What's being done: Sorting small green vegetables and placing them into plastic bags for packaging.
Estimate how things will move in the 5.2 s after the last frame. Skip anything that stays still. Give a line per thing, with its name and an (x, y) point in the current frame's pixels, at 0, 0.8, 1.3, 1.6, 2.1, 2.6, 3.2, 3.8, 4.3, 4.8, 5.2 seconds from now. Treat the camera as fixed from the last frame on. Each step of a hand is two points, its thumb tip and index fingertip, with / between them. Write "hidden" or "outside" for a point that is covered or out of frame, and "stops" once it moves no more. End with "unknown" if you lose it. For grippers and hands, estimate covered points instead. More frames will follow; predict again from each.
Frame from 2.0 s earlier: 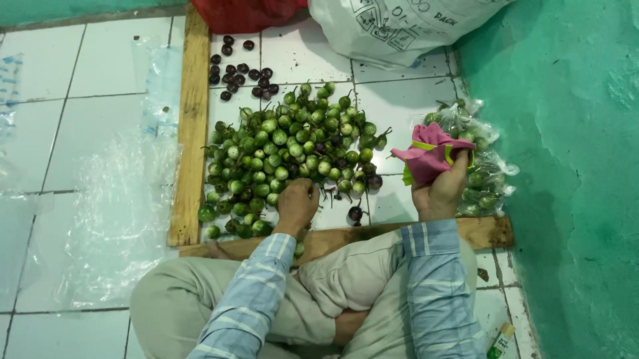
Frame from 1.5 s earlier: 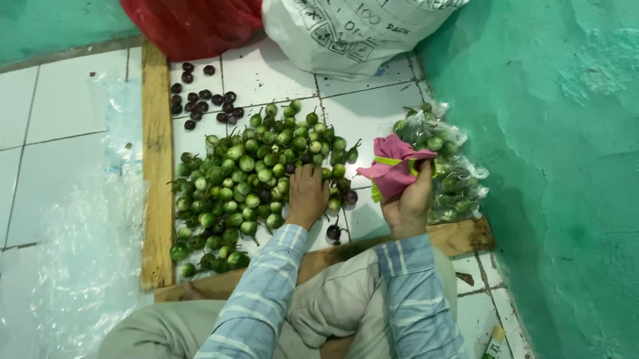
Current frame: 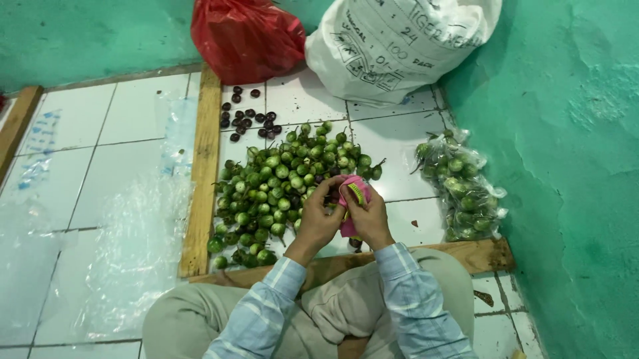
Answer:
pink cloth with yellow-green trim: (352, 197) (314, 220) (306, 222) (306, 234) (316, 226) (315, 235) (315, 238) stops
small clear plastic bag: hidden hidden hidden hidden hidden hidden hidden hidden hidden (156, 241) (154, 223)
small round green eggplant: (335, 194) hidden hidden hidden (284, 253) (299, 267) (318, 282) stops
left hand: (343, 203)/(347, 177) (305, 208)/(308, 209) (302, 214)/(306, 220) (297, 221)/(300, 227) (296, 257)/(290, 255) (317, 275)/(318, 276) (282, 278)/(271, 277) (152, 270)/(143, 269) (156, 257)/(149, 257) (149, 262)/(150, 263) (132, 255)/(136, 252)
right hand: (335, 188)/(341, 186) (310, 222)/(307, 201) (297, 235)/(297, 208) (301, 237)/(300, 217) (305, 232)/(316, 209) (315, 254)/(320, 235) (313, 261)/(319, 241) (189, 279)/(195, 267) (165, 269)/(173, 261) (177, 264)/(184, 261) (147, 227)/(176, 227)

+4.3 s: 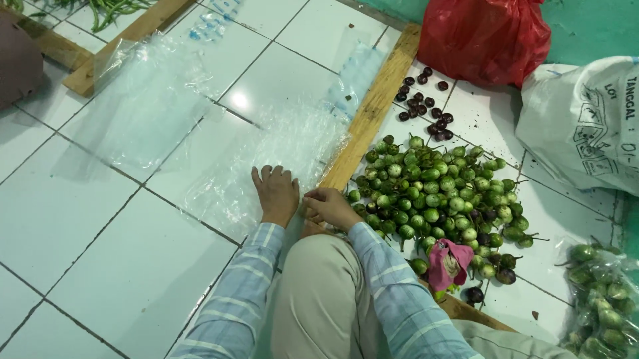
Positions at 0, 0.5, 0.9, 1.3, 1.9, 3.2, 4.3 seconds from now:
small clear plastic bag: hidden (300, 167) (347, 163) (448, 198) (520, 224) (468, 231) (450, 237)
left hand: (295, 182)/(289, 178) (285, 181)/(284, 182) (333, 186)/(336, 185) (424, 179)/(417, 164) (526, 245)/(527, 235) (479, 266)/(470, 250) (452, 216)/(457, 212)
right hand: (304, 200)/(306, 196) (318, 204)/(318, 203) (362, 170)/(352, 176) (461, 211)/(455, 211) (518, 252)/(538, 224) (492, 264)/(497, 254) (414, 302)/(430, 297)

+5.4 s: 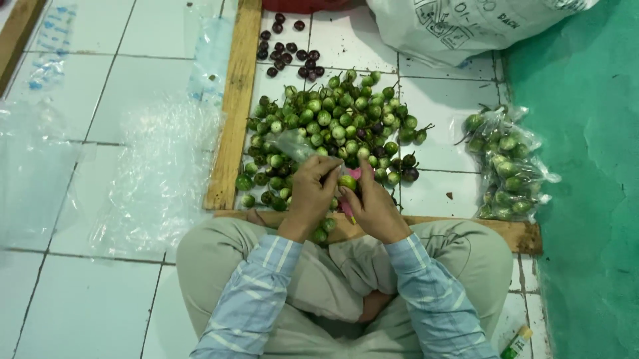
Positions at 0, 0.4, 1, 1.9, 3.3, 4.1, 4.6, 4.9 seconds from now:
small clear plastic bag: (298, 150) (320, 144) (343, 178) (310, 177) (333, 186) stops
small round green eggplant: (326, 225) (326, 225) (326, 225) hidden (336, 183) (335, 189) hidden hidden
left hand: (338, 166)/(344, 161) (347, 176)/(353, 169) (340, 168)/(342, 164) (302, 165)/(306, 166) (329, 177)/(334, 173) (323, 190)/(332, 178) (321, 193)/(324, 189) (328, 193)/(332, 188)
right hand: (343, 192)/(356, 160) (343, 192)/(363, 185) (354, 173)/(357, 178) (330, 224)/(332, 220) (328, 191)/(337, 177) (330, 195)/(341, 185) (331, 199)/(325, 191) (333, 197)/(330, 183)

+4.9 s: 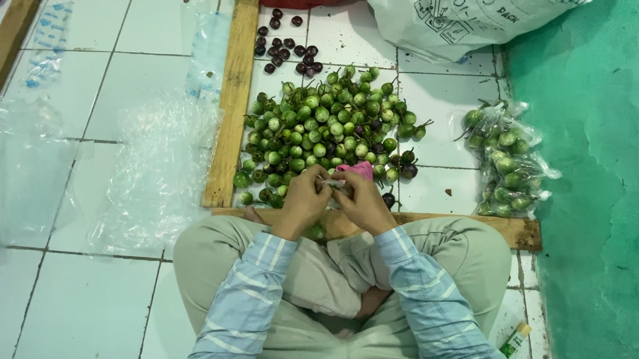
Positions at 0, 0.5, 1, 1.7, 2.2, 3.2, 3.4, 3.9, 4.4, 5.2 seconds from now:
small clear plastic bag: (332, 185) (325, 180) (336, 183) (312, 180) (312, 180) (333, 183) (336, 185) (332, 184) (377, 171) (367, 167)
small round green eggplant: (316, 231) (316, 231) (316, 231) (315, 229) (323, 208) (334, 185) hidden hidden hidden hidden
left hand: (325, 188)/(330, 184) (312, 171)/(313, 173) (323, 186)/(325, 179) (298, 160)/(305, 159) (307, 156)/(306, 157) (324, 170)/(328, 163) (326, 172)/(331, 162) (323, 167)/(331, 150) (345, 193)/(348, 197) (343, 178)/(353, 166)
right hand: (331, 193)/(328, 179) (328, 186)/(321, 173) (338, 187)/(338, 165) (312, 232)/(316, 223) (322, 218)/(315, 201) (344, 186)/(347, 169) (354, 179)/(351, 166) (346, 177)/(338, 172) (429, 151)/(422, 133) (339, 202)/(338, 218)

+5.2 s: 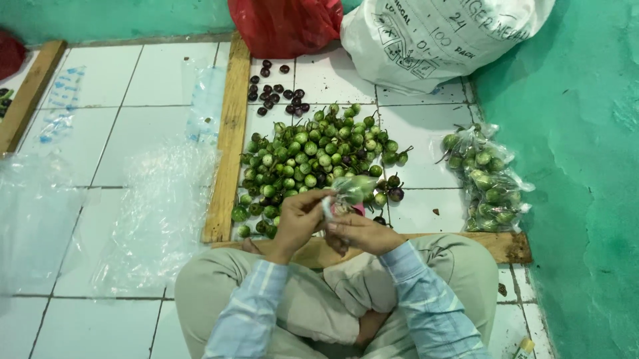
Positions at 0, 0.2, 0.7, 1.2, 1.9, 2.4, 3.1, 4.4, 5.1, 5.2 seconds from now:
pink cloth with yellow-green trim: (355, 210) (355, 210) (355, 210) (355, 210) (355, 210) (355, 210) (355, 210) (355, 210) (354, 212) (340, 214)
small clear plastic bag: (349, 193) (338, 238) (332, 218) (333, 210) (331, 213) (327, 221) (349, 203) (488, 162) hidden hidden
left hand: (328, 205)/(336, 193) (325, 210)/(334, 220) (335, 212)/(339, 209) (323, 208)/(327, 203) (331, 204)/(331, 201) (330, 205)/(327, 210) (347, 217)/(341, 187) (479, 172)/(484, 149) (344, 208)/(345, 197) (314, 225)/(311, 213)
right hand: (327, 227)/(327, 243) (333, 222)/(324, 224) (334, 199)/(330, 196) (330, 217)/(328, 195) (337, 205)/(342, 177) (332, 207)/(334, 184) (352, 198)/(350, 183) (472, 175)/(492, 170) (399, 186)/(410, 178) (375, 197)/(386, 186)

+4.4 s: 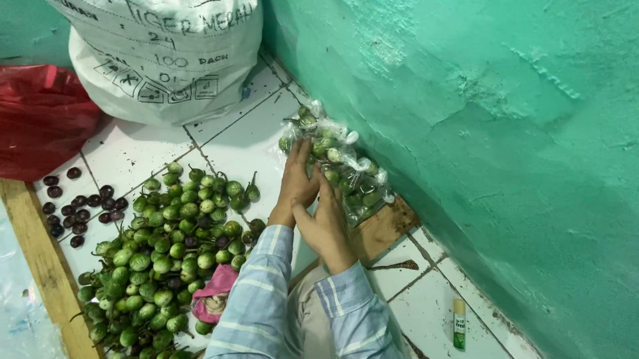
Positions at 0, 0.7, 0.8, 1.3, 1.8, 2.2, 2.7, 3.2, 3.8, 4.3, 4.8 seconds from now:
pink cloth with yellow-green trim: (214, 295) (202, 322) (187, 334) (198, 315) (155, 343) (152, 339) outside outside outside outside outside
small round green and white eggplant: (204, 326) (204, 326) (204, 326) (204, 326) (201, 326) hidden hidden hidden (160, 322) hidden hidden
left hand: (319, 166)/(310, 139) (181, 333)/(185, 308) outside/(159, 353) outside (182, 350)/(180, 353) (198, 332)/(197, 339) (162, 353)/(155, 340) (153, 355)/(130, 333) (149, 357)/(128, 348) (143, 325)/(154, 324) (168, 312)/(177, 312)
right hand: (291, 202)/(317, 171) (226, 264)/(245, 233) (204, 300)/(222, 263) (219, 322)/(206, 299) (171, 316)/(164, 299) (165, 301)/(165, 295) outside/(141, 336) (135, 353)/(145, 340) (132, 349)/(147, 341) outside outside/(145, 352)

